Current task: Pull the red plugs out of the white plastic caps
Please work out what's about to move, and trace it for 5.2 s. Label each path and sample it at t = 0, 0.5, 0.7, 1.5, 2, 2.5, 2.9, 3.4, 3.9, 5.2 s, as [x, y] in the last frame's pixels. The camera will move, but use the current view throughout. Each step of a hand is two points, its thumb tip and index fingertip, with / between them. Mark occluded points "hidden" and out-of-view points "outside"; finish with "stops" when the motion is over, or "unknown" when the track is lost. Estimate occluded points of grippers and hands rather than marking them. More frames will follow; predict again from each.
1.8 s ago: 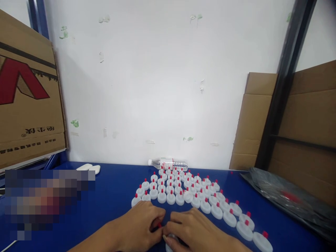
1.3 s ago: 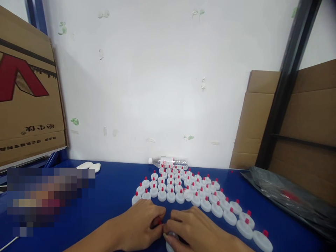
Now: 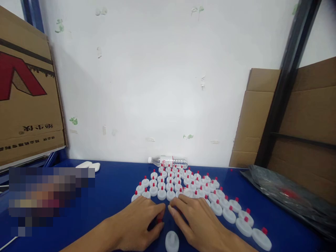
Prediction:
left hand: [161, 225]/[159, 225] [163, 223]/[152, 229] [163, 225]/[153, 228] [162, 225]/[152, 229] [162, 224]/[153, 229] [163, 224]/[153, 228] [163, 223]/[153, 228] [163, 224]/[153, 230] stops
right hand: [173, 209]/[172, 215] [174, 210]/[172, 213] [175, 211]/[172, 214] [174, 214]/[171, 216] [174, 215]/[171, 216] [174, 214]/[171, 216] [174, 214]/[171, 216] [174, 217]/[171, 217] stops

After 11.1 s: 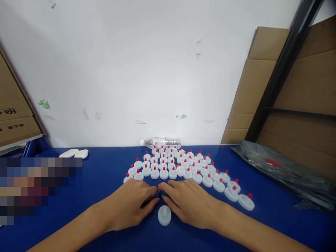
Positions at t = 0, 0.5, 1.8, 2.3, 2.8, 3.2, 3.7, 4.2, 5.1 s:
left hand: [157, 199]/[147, 206] [157, 199]/[148, 206] [157, 199]/[149, 206] [157, 199]/[149, 206] [158, 198]/[150, 206] [157, 199]/[150, 206] [157, 200]/[149, 207] [157, 198]/[151, 205] [156, 199]/[155, 199]
right hand: [166, 198]/[164, 196] [166, 198]/[164, 196] [165, 198]/[165, 196] [166, 198]/[165, 195] [166, 199]/[165, 196] [166, 199]/[165, 196] [166, 198]/[165, 196] [172, 197]/[165, 196] [178, 166]/[178, 166]

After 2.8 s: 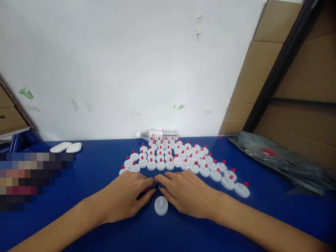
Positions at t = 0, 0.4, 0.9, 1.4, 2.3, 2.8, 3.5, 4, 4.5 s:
white plastic cap: [170, 165] [170, 165] [170, 165] [170, 165] [170, 165] [168, 168] [175, 168] [161, 183] [159, 181]
left hand: [154, 190]/[146, 197] [153, 190]/[146, 197] [153, 192]/[145, 198] [152, 189]/[147, 196] [151, 190]/[151, 190] [152, 190]/[150, 192] [153, 184]/[152, 185] [151, 180]/[151, 187] [152, 180]/[146, 191]
right hand: [162, 190]/[161, 187] [162, 190]/[161, 187] [163, 190]/[161, 187] [168, 187]/[161, 188] [175, 157]/[174, 157] [171, 164]/[170, 162] [172, 160]/[167, 158] [155, 190]/[155, 179] [156, 187]/[154, 179]

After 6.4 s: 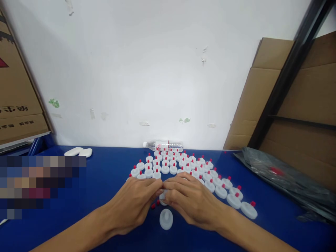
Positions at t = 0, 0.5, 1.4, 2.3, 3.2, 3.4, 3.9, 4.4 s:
white plastic cap: [166, 189] [165, 189] [166, 180] stops
white plastic cap: hidden hidden [182, 180] [166, 189] [177, 180] stops
white plastic cap: hidden hidden hidden hidden hidden [180, 173] [182, 170] [167, 194]
small red plug: [165, 177] [158, 186] hidden hidden hidden hidden [151, 203] hidden
small red plug: hidden hidden [177, 176] [160, 185] hidden hidden [155, 201] [155, 201]
small red plug: hidden hidden hidden hidden hidden hidden [175, 170] [160, 193]
left hand: [157, 190]/[156, 201] [163, 181]/[152, 198] [157, 194]/[146, 207] [161, 187]/[151, 201] [155, 189]/[158, 192] [155, 191]/[156, 195] [156, 184]/[156, 192] [161, 195]/[158, 199]
right hand: [170, 198]/[166, 204] [170, 192]/[165, 203] [176, 183]/[181, 177] [166, 196]/[160, 183] [177, 175]/[177, 177] [179, 169]/[179, 172] [177, 173]/[176, 169] [168, 197]/[169, 203]

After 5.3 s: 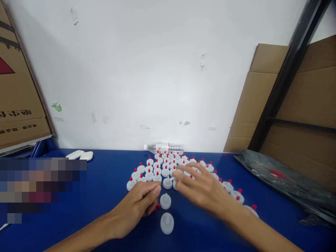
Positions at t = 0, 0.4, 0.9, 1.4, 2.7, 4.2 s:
white plastic cap: hidden hidden hidden [188, 174] [169, 193] [190, 184]
left hand: [162, 184]/[152, 208] [158, 189]/[155, 196] [156, 191]/[156, 198] [156, 192]/[156, 198] [159, 189]/[162, 194] [157, 194]/[155, 201]
right hand: [181, 182]/[177, 189] [180, 174]/[179, 176] [183, 172]/[185, 178] [183, 173]/[182, 175] [167, 200]/[164, 190] [186, 179]/[190, 183]

